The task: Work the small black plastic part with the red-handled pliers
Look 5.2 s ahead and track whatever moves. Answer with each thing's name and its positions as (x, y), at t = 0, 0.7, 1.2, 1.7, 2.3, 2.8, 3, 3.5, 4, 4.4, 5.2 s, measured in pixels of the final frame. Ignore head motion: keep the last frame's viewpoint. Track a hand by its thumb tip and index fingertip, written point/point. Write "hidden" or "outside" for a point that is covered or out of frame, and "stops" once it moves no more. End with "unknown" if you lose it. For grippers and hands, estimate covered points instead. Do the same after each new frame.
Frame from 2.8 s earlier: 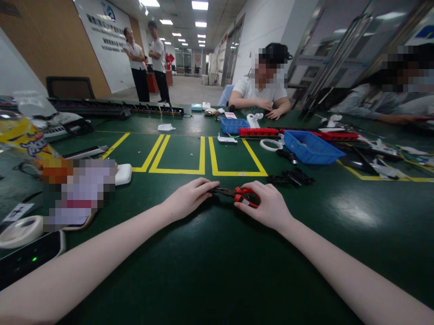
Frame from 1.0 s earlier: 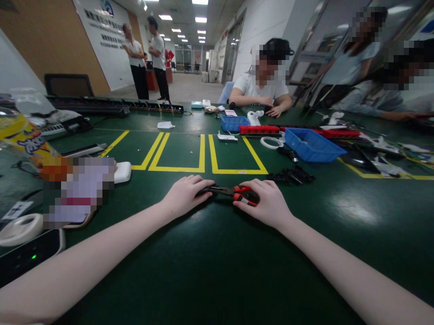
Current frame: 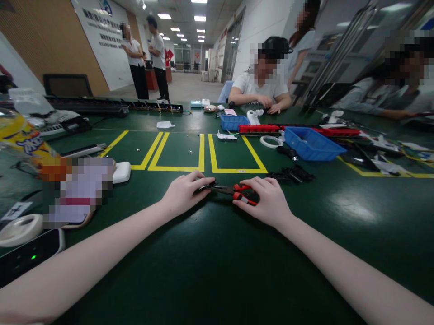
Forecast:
left hand: (208, 189)/(214, 179) (208, 190)/(214, 181) (208, 190)/(215, 180) (206, 192)/(215, 176) (208, 192)/(215, 183) (209, 192)/(216, 185) (209, 195)/(217, 187) (209, 195)/(217, 187) (209, 197)/(217, 183) (210, 195)/(217, 187) (210, 195)/(217, 188)

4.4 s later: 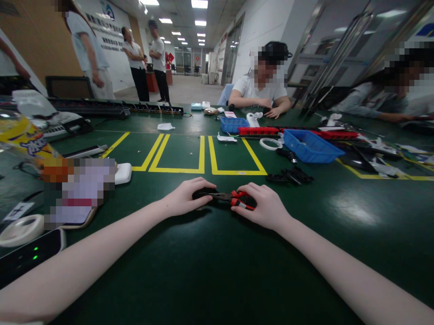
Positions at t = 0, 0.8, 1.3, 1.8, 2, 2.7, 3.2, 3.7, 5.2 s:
right hand: (233, 207)/(237, 194) (233, 205)/(237, 192) (234, 203)/(238, 191) (234, 202)/(238, 189) (234, 202)/(239, 189) (235, 202)/(240, 189) (244, 189)/(242, 192) (240, 191)/(236, 186) (234, 203)/(238, 192)

